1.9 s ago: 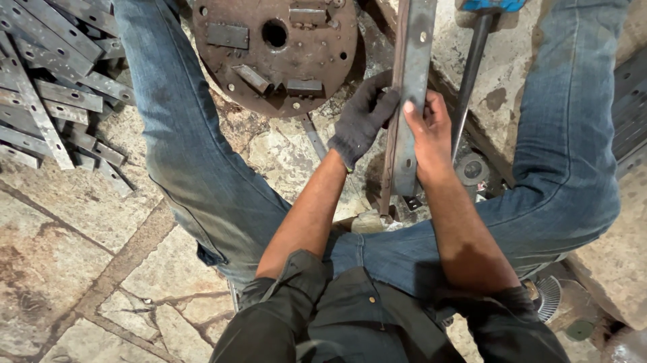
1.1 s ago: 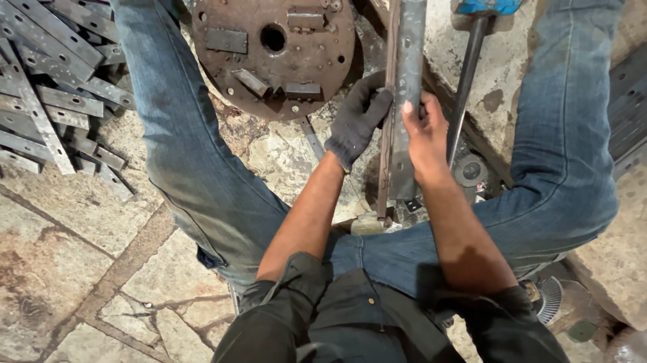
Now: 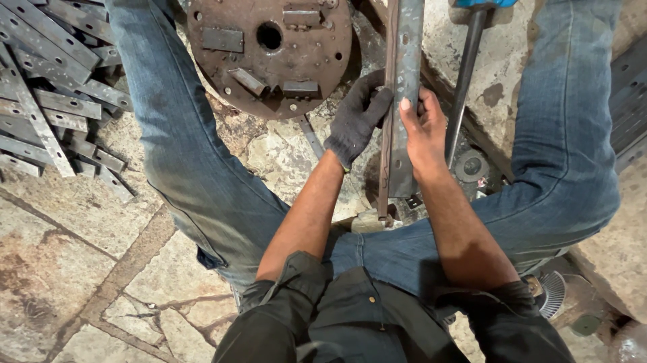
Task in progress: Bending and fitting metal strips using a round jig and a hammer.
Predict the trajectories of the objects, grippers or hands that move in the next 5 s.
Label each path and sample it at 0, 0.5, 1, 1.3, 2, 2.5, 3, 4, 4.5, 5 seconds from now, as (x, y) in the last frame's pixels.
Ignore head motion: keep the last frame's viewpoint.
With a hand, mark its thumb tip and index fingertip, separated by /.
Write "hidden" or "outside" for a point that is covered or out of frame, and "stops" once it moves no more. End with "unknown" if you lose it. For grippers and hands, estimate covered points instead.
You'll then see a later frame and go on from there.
speckled grey slotted metal strip: (406, 89) (406, 85) (404, 86) (400, 86) (398, 88) (399, 85) (399, 87) (409, 88) (407, 86) (423, 90)
right hand: (403, 102)/(404, 94) (407, 101)/(408, 96) (408, 100)/(401, 92) (405, 102)/(402, 87) (400, 101)/(402, 85) (400, 102)/(403, 86) (402, 101)/(405, 84) (409, 98)/(409, 95) (401, 103)/(406, 91) (422, 98)/(420, 89)

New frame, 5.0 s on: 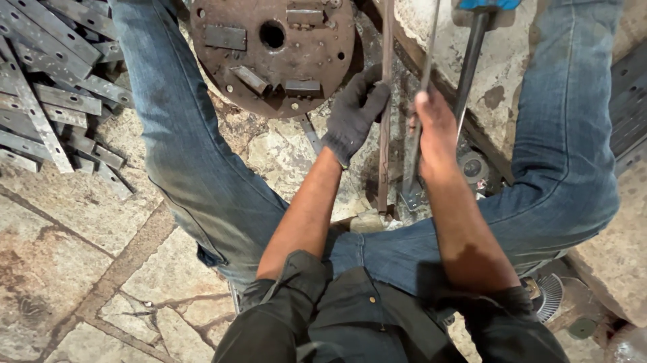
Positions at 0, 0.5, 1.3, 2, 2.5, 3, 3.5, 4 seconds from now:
long rusty brown metal bar: (386, 98) (390, 98) (389, 97) (390, 87) (385, 86) (271, 99) (297, 34) (386, 65)
speckled grey slotted metal strip: (425, 89) (407, 87) (408, 86) (400, 93) (409, 96) (146, 91) hidden hidden
left hand: (385, 87)/(385, 68) (390, 89)/(390, 72) (389, 89)/(389, 71) (392, 92)/(385, 70) (380, 89)/(380, 73) (254, 120)/(273, 62) (305, 65)/(296, 35) (383, 73)/(386, 55)
right hand: (424, 96)/(422, 88) (403, 102)/(410, 91) (403, 101)/(403, 93) (402, 101)/(399, 92) (413, 107)/(410, 101) (165, 91)/(158, 61) (408, 86)/(416, 54) (593, 83)/(625, 88)

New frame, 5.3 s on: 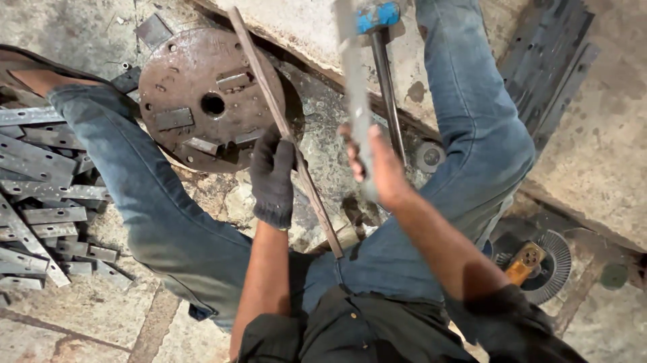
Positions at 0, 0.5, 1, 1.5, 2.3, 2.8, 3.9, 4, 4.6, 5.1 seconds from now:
long rusty brown metal bar: (286, 133) (298, 142) (309, 144) (311, 150) (312, 151) (315, 152) (301, 153) (300, 151) (312, 153) (313, 153)
grey slotted metal strip: (357, 96) (321, 136) (326, 142) (326, 142) (327, 142) (329, 143) (342, 147) (339, 136) (326, 144) (327, 143)
left hand: (285, 144)/(283, 126) (299, 153)/(292, 134) (305, 148)/(303, 135) (306, 148)/(302, 134) (308, 149)/(304, 134) (309, 148)/(305, 134) (295, 148)/(290, 132) (295, 148)/(292, 133) (305, 148)/(304, 133) (306, 148)/(305, 132)
right hand: (374, 129)/(349, 131) (324, 167)/(333, 156) (331, 170)/(335, 165) (329, 169)/(335, 164) (331, 170)/(335, 164) (332, 169)/(336, 164) (344, 166)/(341, 169) (344, 162)/(346, 170) (333, 165)/(333, 176) (331, 167)/(334, 177)

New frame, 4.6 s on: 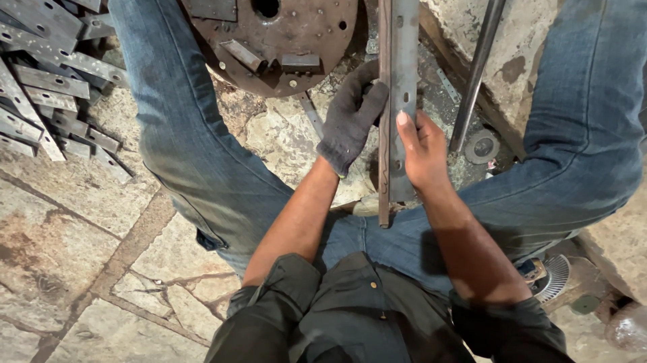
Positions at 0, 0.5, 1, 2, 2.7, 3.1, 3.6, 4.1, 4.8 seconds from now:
right hand: (402, 117)/(395, 129) (399, 118)/(395, 130) (400, 118)/(396, 131) (391, 123)/(388, 105) (403, 120)/(393, 105) (402, 119)/(390, 107) (400, 124)/(390, 109) (398, 122)/(390, 108) (401, 123)/(393, 115)

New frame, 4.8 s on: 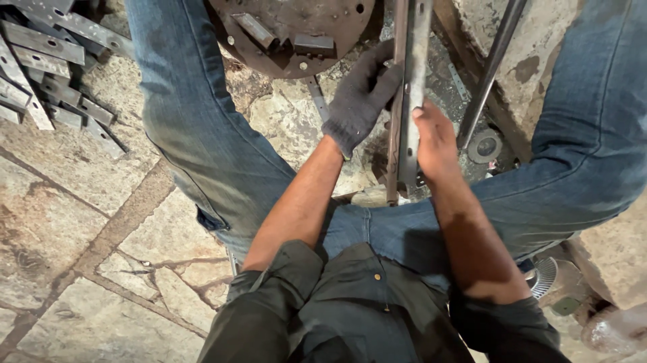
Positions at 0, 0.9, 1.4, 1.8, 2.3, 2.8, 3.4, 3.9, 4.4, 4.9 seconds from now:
long rusty brown metal bar: (398, 75) (408, 73) (412, 73) (411, 72) (414, 71) (411, 74) (377, 71) (346, 129) stops
grey slotted metal strip: (416, 73) (417, 74) (419, 73) (418, 72) (422, 71) (419, 74) (434, 63) (413, 59) (440, 80) (391, 16)
blue-headed hammer with steel handle: (506, 26) (506, 26) (506, 26) (506, 26) (506, 26) (506, 26) (506, 26) (506, 26) (506, 26) (473, 41)
left hand: (399, 70)/(397, 47) (406, 73)/(404, 44) (408, 71)/(403, 42) (408, 72)/(402, 43) (410, 77)/(405, 46) (408, 74)/(407, 45) (377, 75)/(368, 55) (288, 48)/(299, 37) (351, 94)/(353, 103) (361, 65)/(358, 84)
right hand: (411, 114)/(403, 106) (412, 110)/(394, 113) (426, 105)/(397, 120) (421, 107)/(398, 122) (424, 109)/(399, 122) (422, 108)/(397, 121) (418, 106)/(434, 85) (443, 73)/(446, 50) (432, 89)/(433, 65) (446, 71)/(489, 54)

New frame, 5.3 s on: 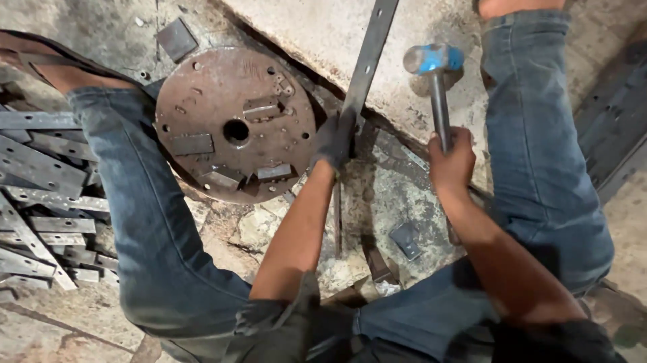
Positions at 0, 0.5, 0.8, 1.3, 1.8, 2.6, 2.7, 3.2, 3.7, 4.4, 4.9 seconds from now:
grey slotted metal strip: (366, 69) (368, 64) (372, 56) (367, 57) (369, 57) (368, 61) (373, 55) (377, 51) (364, 84) (355, 114) (355, 116)
blue-headed hammer with steel handle: (439, 106) (472, 94) (426, 82) (419, 73) (441, 57) (403, 90) (408, 92) (410, 89) (432, 85) (406, 91) (435, 95)
left hand: (351, 110)/(352, 124) (358, 90)/(351, 110) (357, 93)/(353, 111) (356, 94)/(351, 108) (353, 107)/(349, 121) (357, 94)/(353, 112) (356, 100)/(347, 112) (360, 87)/(354, 103) (349, 142)/(344, 155) (345, 172)/(350, 193) (337, 175)/(360, 193)
right hand: (436, 138)/(449, 134) (442, 108)/(460, 89) (414, 121)/(426, 119) (413, 101)/(432, 98) (424, 80)/(450, 71) (401, 120)/(419, 116) (400, 121)/(415, 120) (410, 115)/(426, 115) (414, 112)/(428, 111) (404, 122)/(418, 126) (429, 125)/(450, 118)

